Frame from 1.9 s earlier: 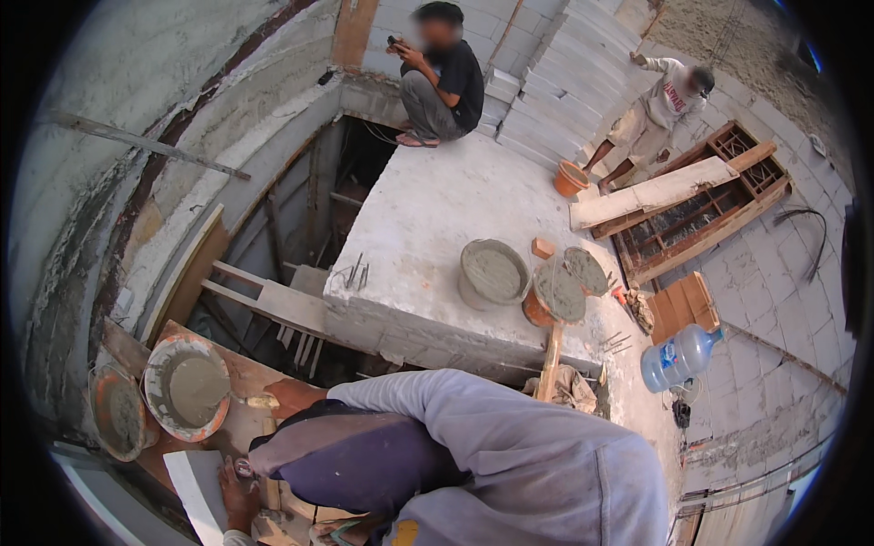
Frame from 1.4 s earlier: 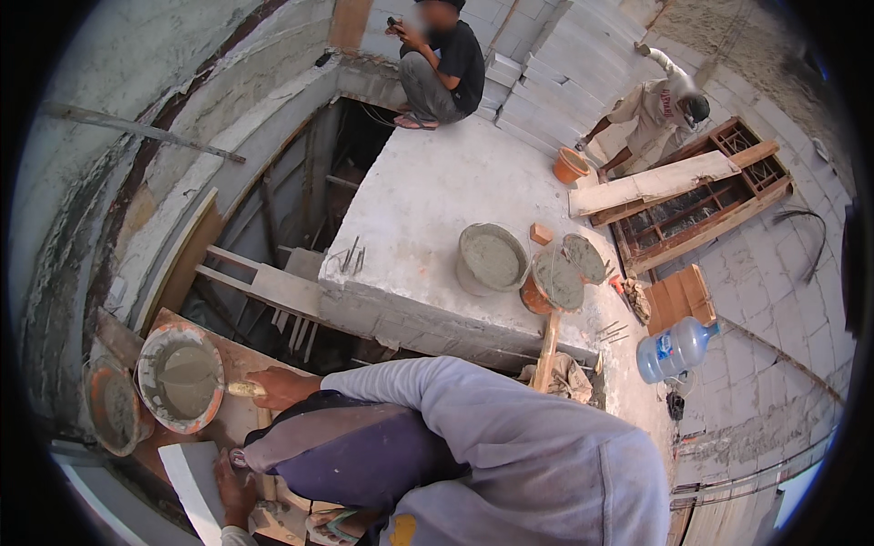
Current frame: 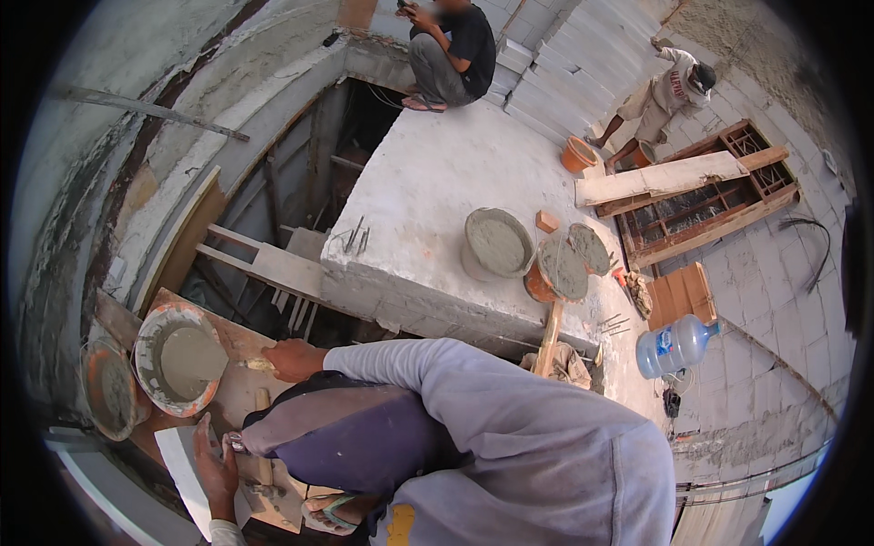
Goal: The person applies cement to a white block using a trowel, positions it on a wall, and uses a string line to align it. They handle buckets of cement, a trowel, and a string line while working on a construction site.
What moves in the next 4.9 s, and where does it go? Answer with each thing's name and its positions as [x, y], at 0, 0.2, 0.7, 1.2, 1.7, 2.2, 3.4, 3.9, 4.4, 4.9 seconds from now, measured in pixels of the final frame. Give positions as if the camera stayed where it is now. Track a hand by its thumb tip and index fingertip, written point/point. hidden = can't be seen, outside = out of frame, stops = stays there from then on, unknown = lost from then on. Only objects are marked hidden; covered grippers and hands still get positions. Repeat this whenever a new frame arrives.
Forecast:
trowel with wooden handle: [232, 362] [225, 360] [232, 363] [229, 369] [230, 367] [231, 369] [236, 392] [201, 450] [190, 444] [201, 441]
left hand: [223, 440]/[205, 416] [204, 440]/[189, 419] [173, 452]/[139, 436] [199, 478]/[159, 455] [179, 483]/[142, 468] [186, 490]/[151, 474] [203, 483]/[159, 458] [206, 483]/[164, 466] stops
right hand: [274, 374]/[266, 354] [272, 374]/[265, 356] [273, 377]/[266, 360] [268, 390]/[265, 372] [272, 389]/[266, 369] [273, 392]/[266, 376] [271, 423]/[268, 409] [235, 459]/[231, 444] [222, 455]/[219, 443] [229, 457]/[229, 444]

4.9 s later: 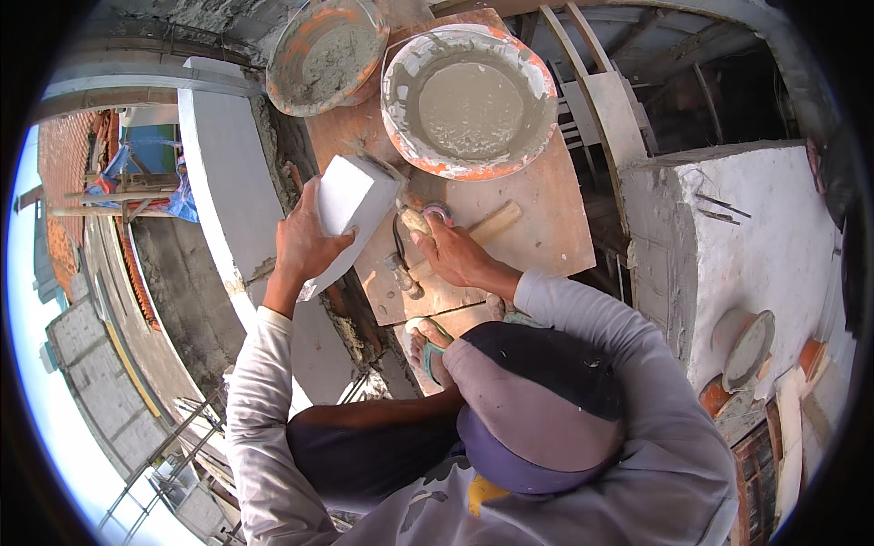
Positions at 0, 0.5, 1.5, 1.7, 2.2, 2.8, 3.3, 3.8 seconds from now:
trowel with wooden handle: [396, 191] [393, 179] [389, 189] [394, 181] [408, 188] [414, 187] [442, 186] [489, 185]
left hand: [349, 234]/[318, 178] [351, 233]/[317, 178] [350, 229]/[315, 178] [350, 230]/[314, 178] [353, 231]/[317, 181] [357, 230]/[320, 177] [347, 247]/[309, 197] [341, 244]/[300, 199]
right hand: [413, 239]/[424, 218] [413, 236]/[423, 211] [418, 229]/[426, 211] [412, 222]/[426, 208] [420, 220]/[435, 214] [424, 211]/[441, 198] [481, 223]/[488, 196] [530, 219]/[529, 196]

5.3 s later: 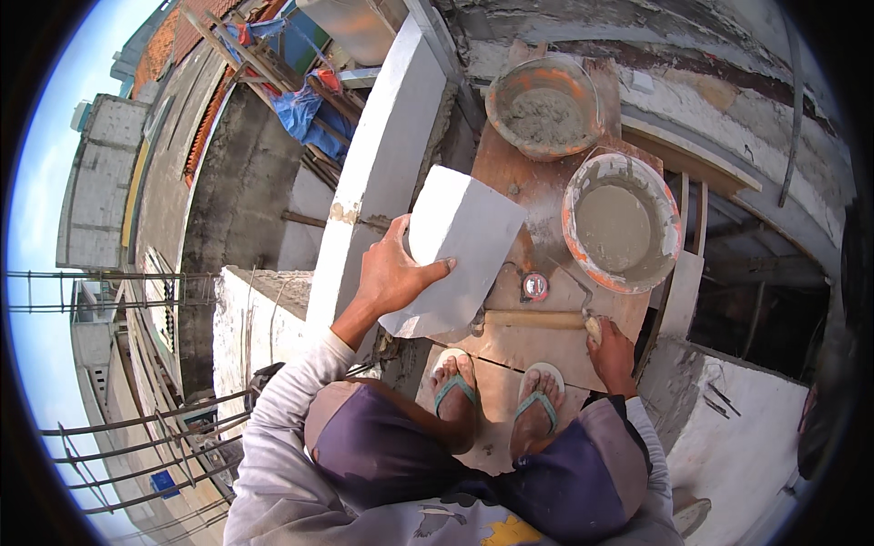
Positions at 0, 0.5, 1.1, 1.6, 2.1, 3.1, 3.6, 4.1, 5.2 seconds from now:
white concrete block: [453, 254] [413, 278] [436, 334] [433, 372] [464, 366] [421, 407] [450, 360] [496, 303] [499, 298]
trowel with wooden handle: [580, 291] [607, 347] [653, 256] [627, 262] [648, 260] [593, 211] [580, 159] [628, 195] [660, 298]
left hand: [450, 267]/[411, 222] [403, 286]/[367, 266] [409, 342]/[386, 350] [378, 389]/[396, 392] [370, 376]/[422, 380] [333, 439]/[389, 431] [348, 368]/[408, 372] [383, 296]/[453, 294] [389, 289]/[461, 294]
right hand: [590, 342]/[601, 322] [608, 398]/[621, 383] [662, 285]/[672, 279] [643, 289]/[653, 287] [668, 300]/[672, 302] [620, 258]/[624, 263] [616, 218]/[613, 210] [676, 295]/[690, 225] [706, 428]/[739, 338]

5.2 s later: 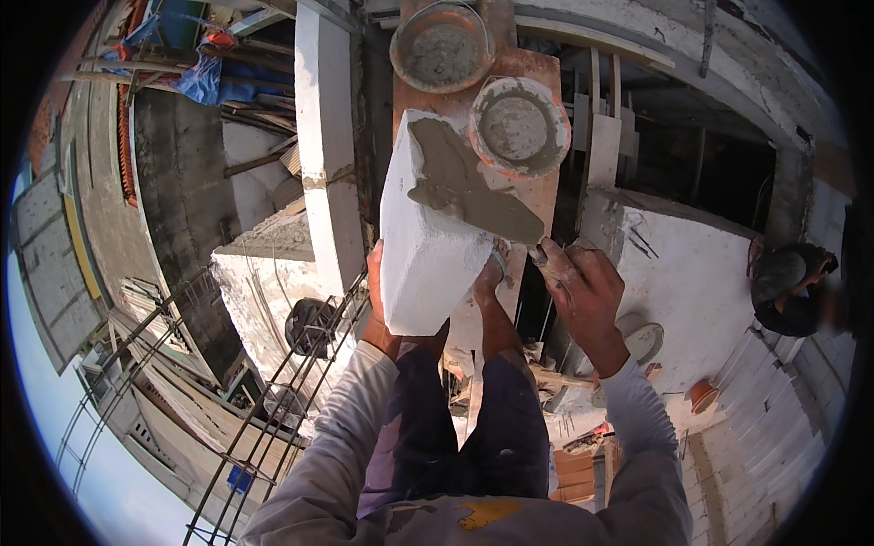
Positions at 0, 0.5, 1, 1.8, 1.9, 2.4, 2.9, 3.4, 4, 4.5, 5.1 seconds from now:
white concrete block: [434, 225] [418, 238] [417, 255] [392, 234] [404, 230] [429, 233] [426, 216] [405, 201] [246, 159] [257, 116] [252, 104]
trowel with wooden handle: [508, 222] [505, 153] [522, 202] [517, 146] [524, 148] [507, 141] [497, 153] [552, 160] [534, 139] stops
left hand: [378, 242]/[414, 228] [378, 253]/[413, 243] [363, 273]/[394, 265] [361, 260]/[389, 253] [362, 254]/[389, 247] [378, 243]/[411, 238] [367, 230]/[406, 223] [349, 230]/[389, 215] [225, 164]/[201, 152] [247, 121]/[210, 114] [247, 121]/[208, 113]
right hand: [554, 279]/[548, 243] [539, 210]/[533, 173] [553, 241]/[544, 213] [531, 159]/[544, 153] [531, 159]/[542, 152] [548, 194]/[544, 164] [535, 203]/[529, 167] [566, 218]/[570, 191] [566, 202]/[572, 180] [423, 73]/[424, 72] [352, 5]/[354, 5]

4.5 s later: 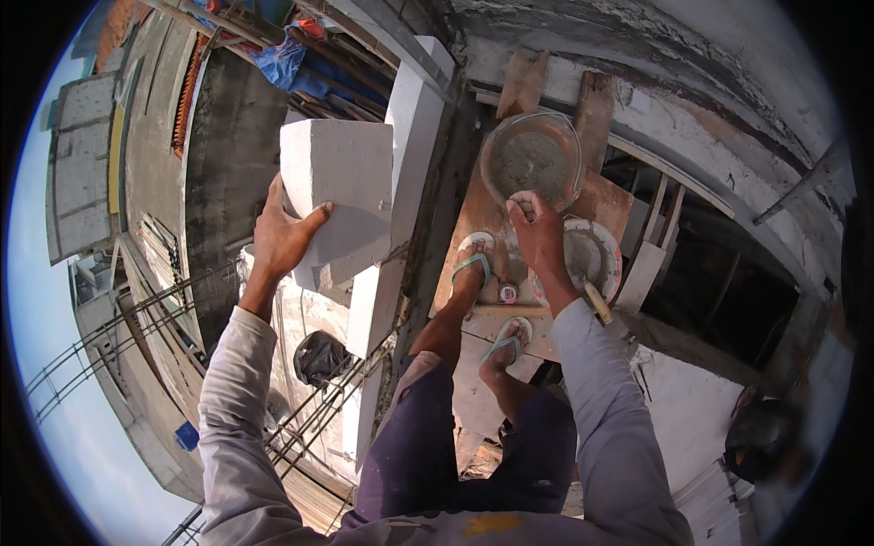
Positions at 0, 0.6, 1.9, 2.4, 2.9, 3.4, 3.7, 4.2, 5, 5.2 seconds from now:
white concrete block: [337, 201] [333, 177] [322, 210] [322, 206] [324, 204] [324, 207] [323, 211] [324, 209] [325, 163] [328, 145]
thin string line: hidden hidden hidden hidden [425, 58] [423, 69] [426, 62] [430, 53] [440, 66] [444, 71]
left hand: [327, 210]/[286, 172] [325, 202]/[283, 164] [313, 233]/[268, 210] [313, 228]/[268, 207] [315, 227]/[269, 207] [316, 228]/[269, 210] [315, 234]/[268, 215] [315, 231]/[268, 213] [316, 174]/[277, 149] [318, 153]/[281, 127]
right hand: [512, 205]/[513, 202] [460, 76]/[461, 74] [452, 62]/[454, 55] [453, 73]/[453, 64] [427, 41]/[427, 42] [442, 87]/[438, 79] [459, 38]/[460, 36] [460, 52]/[461, 58] [440, 26]/[435, 27] [462, 59]/[460, 63]

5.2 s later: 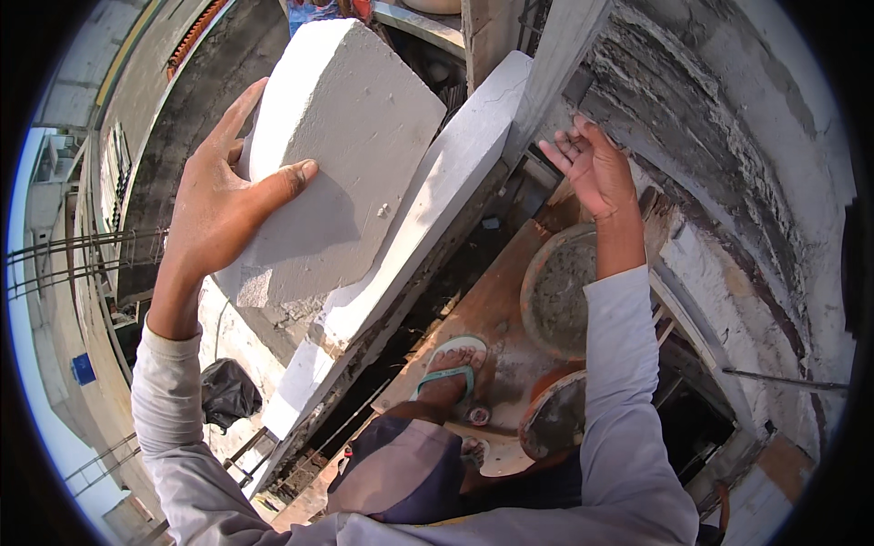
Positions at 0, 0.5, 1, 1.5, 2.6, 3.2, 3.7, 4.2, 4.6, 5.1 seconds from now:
white concrete block: [335, 161] [379, 125] [385, 119] [375, 133] [439, 82] [419, 59] [461, 73] [478, 71] [480, 69] [476, 80]
thin string line: [546, 126] [483, 174] [480, 92] [207, 474] hidden hidden [395, 507] [389, 476] [415, 450] [419, 462]
left hand: [311, 172]/[267, 88] [373, 114]/[332, 34] [397, 111]/[368, 25] [355, 127]/[334, 31] [444, 24]/outside [425, 8]/outside [474, 33]/outside [495, 35]/outside [497, 39]/outside [480, 98]/[425, 10]
right hand: [580, 124]/[575, 127] [548, 121]/[517, 105] [470, 114]/[450, 110] [256, 460]/[239, 447] [394, 511]/[372, 495] [406, 476]/[392, 472] [422, 505]/[411, 511] [415, 492]/[405, 496] [419, 495]/[417, 500] [443, 488]/[431, 491]

